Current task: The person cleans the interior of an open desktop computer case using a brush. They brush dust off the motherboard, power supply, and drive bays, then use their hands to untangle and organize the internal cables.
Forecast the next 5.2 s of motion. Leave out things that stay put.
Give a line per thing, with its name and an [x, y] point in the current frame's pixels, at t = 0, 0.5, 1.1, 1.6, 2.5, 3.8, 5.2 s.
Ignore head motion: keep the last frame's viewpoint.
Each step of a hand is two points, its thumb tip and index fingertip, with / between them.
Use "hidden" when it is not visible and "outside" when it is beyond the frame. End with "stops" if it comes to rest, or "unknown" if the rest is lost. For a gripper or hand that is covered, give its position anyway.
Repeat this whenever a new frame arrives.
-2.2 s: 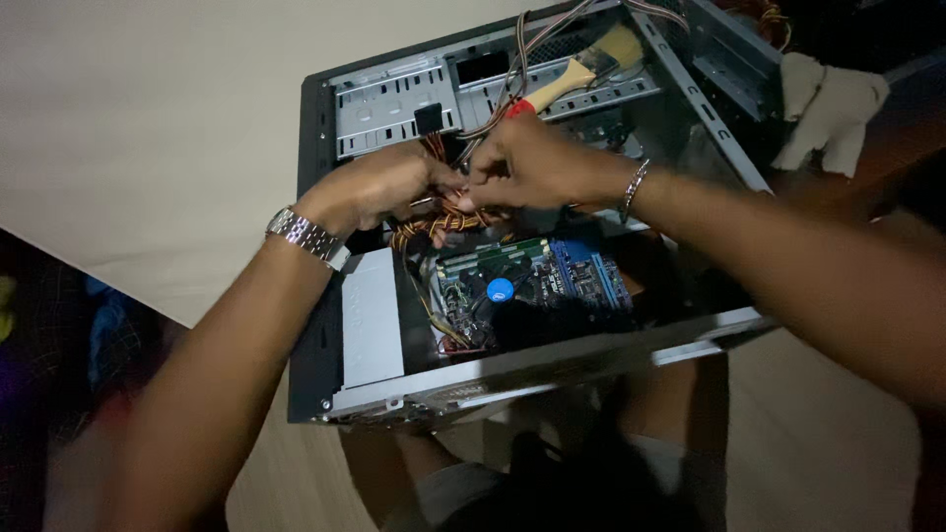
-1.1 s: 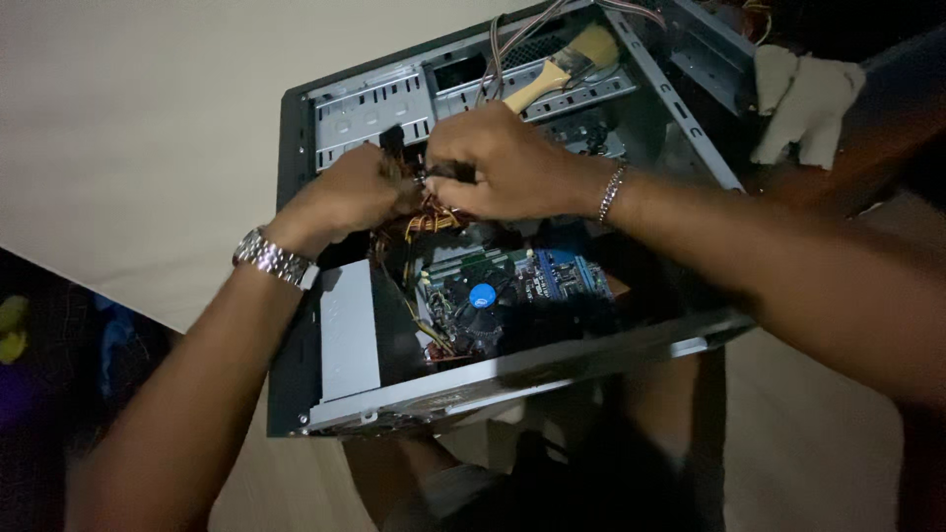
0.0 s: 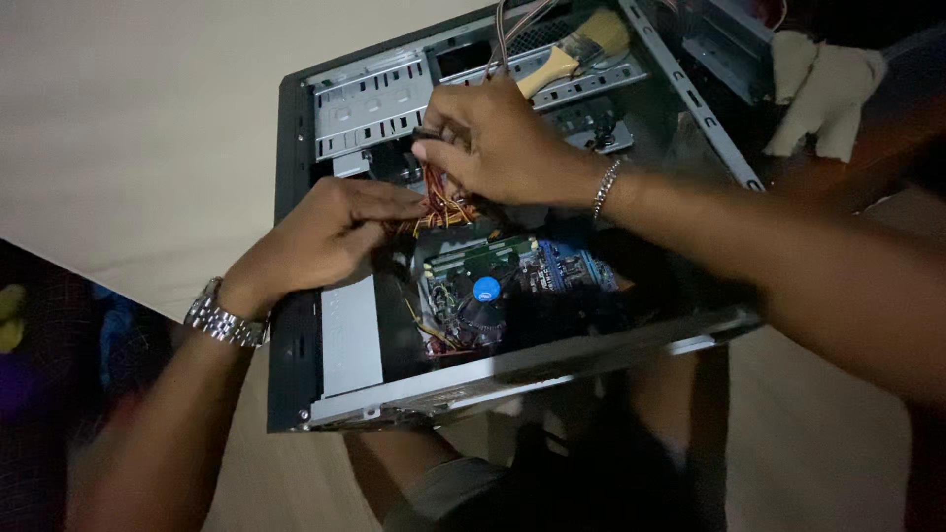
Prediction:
bundle of orange, yellow and red power wires: [440, 208] [438, 208] [431, 215] [415, 213] [413, 213] [420, 218] [417, 227]
left hand: [380, 226]/[428, 207] [440, 229]/[419, 233] [414, 176]/[408, 214] [399, 178]/[394, 212] [401, 174]/[391, 214] [420, 242]/[408, 198] [423, 265]/[411, 203]
right hand: [412, 152]/[434, 150] [405, 172]/[426, 167] [415, 182]/[440, 204] [410, 253]/[416, 251] [423, 259]/[420, 249] [421, 234]/[421, 201] [424, 246]/[403, 233]

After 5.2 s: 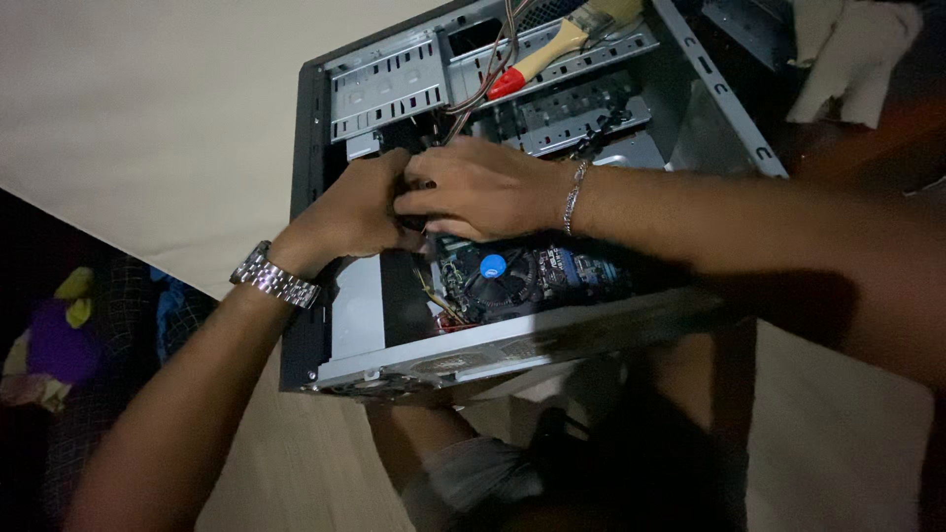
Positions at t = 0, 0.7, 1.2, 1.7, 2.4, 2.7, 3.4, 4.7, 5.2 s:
bundle of orange, yellow and red power wires: [423, 204] [424, 205] [419, 206] [425, 203] [429, 211] [430, 207] [431, 203] [444, 200] [456, 198]
left hand: [428, 241]/[418, 182] [420, 219]/[415, 216] [416, 207]/[425, 193] [416, 214]/[428, 186] [423, 222]/[428, 190] [420, 233]/[426, 204] [430, 236]/[415, 188] [441, 229]/[438, 214] [441, 218]/[443, 210]
right hand: [429, 223]/[408, 210] [418, 192]/[406, 183] [414, 187]/[406, 186] [414, 217]/[408, 179] [428, 229]/[411, 202] [428, 219]/[414, 192] [422, 224]/[422, 203] [445, 220]/[450, 207] [492, 224]/[507, 201]

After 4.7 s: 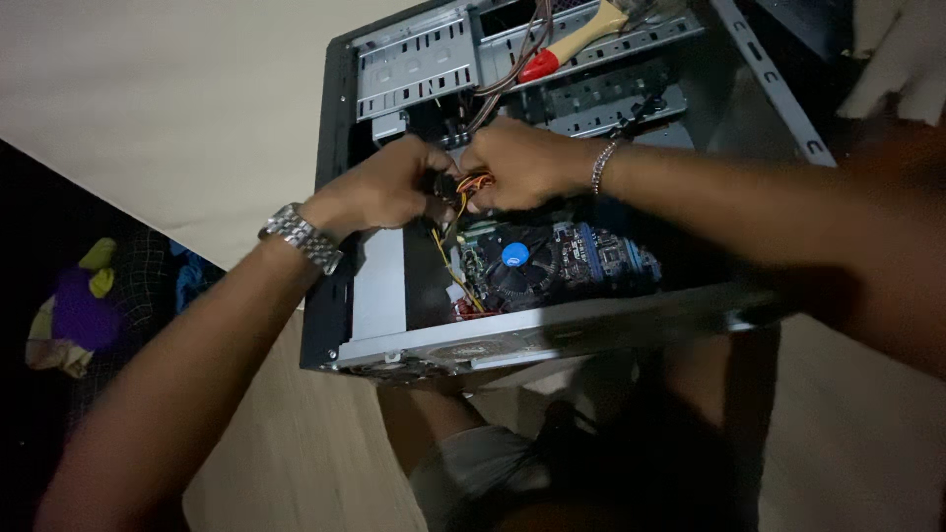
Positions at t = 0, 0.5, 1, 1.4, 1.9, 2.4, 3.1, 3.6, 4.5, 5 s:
wooden paintbrush with red tip: [605, 22] [605, 22] [605, 22] [605, 22] [605, 22] [605, 22] [611, 21] [588, 37] [597, 34] [597, 34]
bundle of orange, yellow and red power wires: [467, 186] [480, 185] [484, 185] [487, 177] [489, 180] [492, 179] [493, 182] [483, 180] [471, 188] [472, 193]
left hand: [464, 216]/[461, 201] [464, 205]/[466, 196] [449, 209]/[479, 195] [461, 199]/[458, 202] [455, 186]/[447, 186] [493, 188]/[501, 172] [486, 164]/[467, 194] [480, 144]/[452, 174] [469, 129]/[477, 149] [480, 160]/[475, 168]
right hand: [467, 208]/[473, 195] [514, 213]/[531, 191] [522, 206]/[526, 188] [525, 200]/[522, 183] [520, 195]/[524, 182] [513, 195]/[534, 174] [667, 7]/outside [590, 26]/outside [501, 152]/[511, 164] [492, 146]/[512, 155]

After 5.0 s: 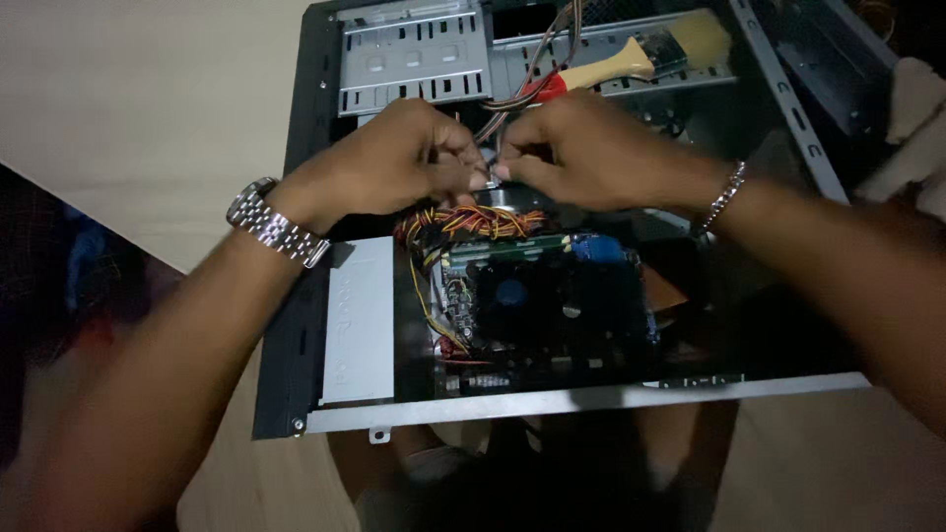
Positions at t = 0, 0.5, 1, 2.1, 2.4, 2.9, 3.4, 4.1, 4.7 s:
bundle of orange, yellow and red power wires: [473, 222] [471, 216] [472, 219] [456, 218] [461, 217] [455, 214] [472, 215] [474, 222] [456, 224]
left hand: [489, 187]/[480, 194] [458, 184]/[462, 203] [481, 200]/[476, 198] [468, 208]/[456, 215] [468, 206]/[469, 202] [453, 161]/[471, 172] [483, 194]/[487, 197] [477, 200]/[465, 211] [480, 190]/[467, 207]
right hand: [501, 170]/[521, 183] [498, 154]/[504, 151] [480, 190]/[486, 185] [447, 239]/[460, 231] [458, 256]/[465, 256] [462, 210]/[467, 213] [500, 190]/[504, 187] [469, 170]/[483, 164] [462, 237]/[489, 242]

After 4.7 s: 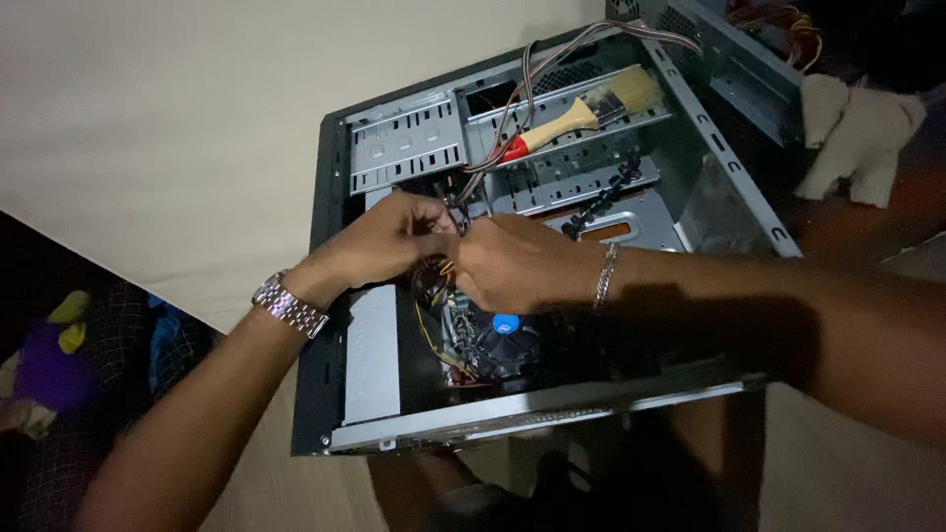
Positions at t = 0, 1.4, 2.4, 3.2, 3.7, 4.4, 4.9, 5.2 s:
bundle of orange, yellow and red power wires: [446, 266] [449, 257] [446, 256] [465, 254] [469, 249] [475, 253] stops
left hand: [464, 236]/[457, 251] [460, 232]/[464, 226] [450, 225]/[455, 217] [451, 251]/[450, 243] [459, 247]/[462, 238] [458, 263]/[459, 238] [449, 274]/[443, 265] [451, 267]/[439, 260]
right hand: [450, 275]/[475, 277] [450, 274]/[470, 248] [450, 258]/[457, 253] [453, 219]/[456, 216] [452, 220]/[453, 216] [464, 241]/[476, 243] [476, 222]/[484, 224] [536, 124]/[517, 92]

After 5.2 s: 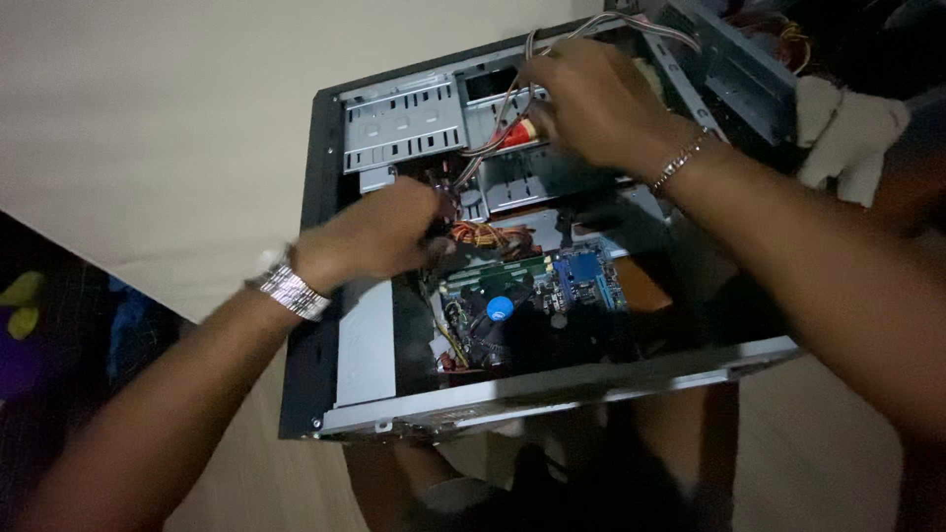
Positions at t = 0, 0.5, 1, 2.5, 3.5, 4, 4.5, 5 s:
wooden paintbrush with red tip: [575, 106] [575, 106] [575, 106] [575, 106] [586, 111] outside outside outside
long multicolored cable with black connector: [523, 92] [528, 85] [523, 101] [513, 42] [465, 102] [450, 105] [464, 114] [475, 133]
left hand: [447, 252]/[434, 244] [509, 142]/[505, 121] [508, 151]/[488, 146] [552, 62]/[558, 16] [521, 17]/outside outside [492, 3]/outside [516, 34]/[527, 35]
right hand: [539, 111]/[522, 77] [523, 134]/[524, 119] [551, 94]/[531, 50] [537, 15]/[534, 19] [600, 116]/[581, 102] outside outside outside

